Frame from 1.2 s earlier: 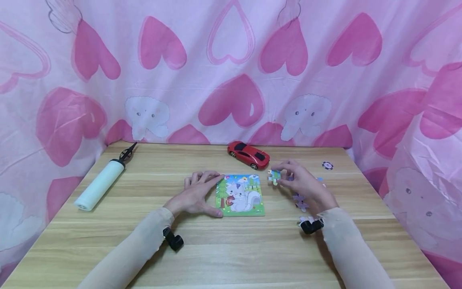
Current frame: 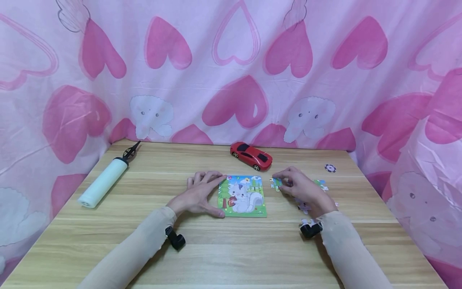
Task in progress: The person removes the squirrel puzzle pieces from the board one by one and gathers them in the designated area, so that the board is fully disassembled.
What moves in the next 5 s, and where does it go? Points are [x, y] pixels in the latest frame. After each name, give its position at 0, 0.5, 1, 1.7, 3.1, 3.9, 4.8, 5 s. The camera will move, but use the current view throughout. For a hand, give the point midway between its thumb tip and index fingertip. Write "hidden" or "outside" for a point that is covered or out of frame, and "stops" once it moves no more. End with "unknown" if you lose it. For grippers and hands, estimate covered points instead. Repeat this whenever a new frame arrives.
white and green edge puzzle piece with squirrel tail tip: [255, 195] [255, 195] [255, 195] [255, 195] [255, 195] [255, 194] [259, 185] [266, 180]
right hand: [277, 183] [280, 176] [272, 170] [256, 183] [251, 197] [251, 195] [259, 183] [266, 179]

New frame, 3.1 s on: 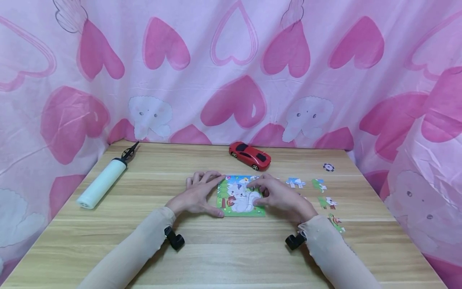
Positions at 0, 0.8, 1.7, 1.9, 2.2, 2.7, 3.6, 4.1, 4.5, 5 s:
white and green edge puzzle piece with squirrel tail tip: [253, 194] [254, 194] [257, 185] [265, 180] [276, 180] [279, 189] [276, 200] stops
right hand: [250, 196] [250, 195] [257, 183] [265, 179] [277, 179] [280, 190] [277, 201] stops

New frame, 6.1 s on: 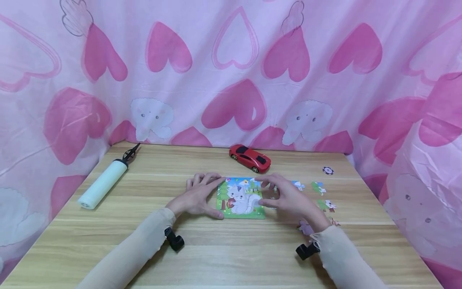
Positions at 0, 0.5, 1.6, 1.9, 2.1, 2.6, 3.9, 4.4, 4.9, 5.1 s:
green and white corner puzzle piece with squirrel tail base: [255, 209] [255, 209] [254, 207] [255, 206] [255, 206] [255, 205] [281, 187] [284, 202] [282, 214] [282, 217]
right hand: [258, 192] [254, 200] [254, 208] [254, 208] [254, 208] [254, 207] [283, 188] [286, 203] [285, 217] [284, 220]

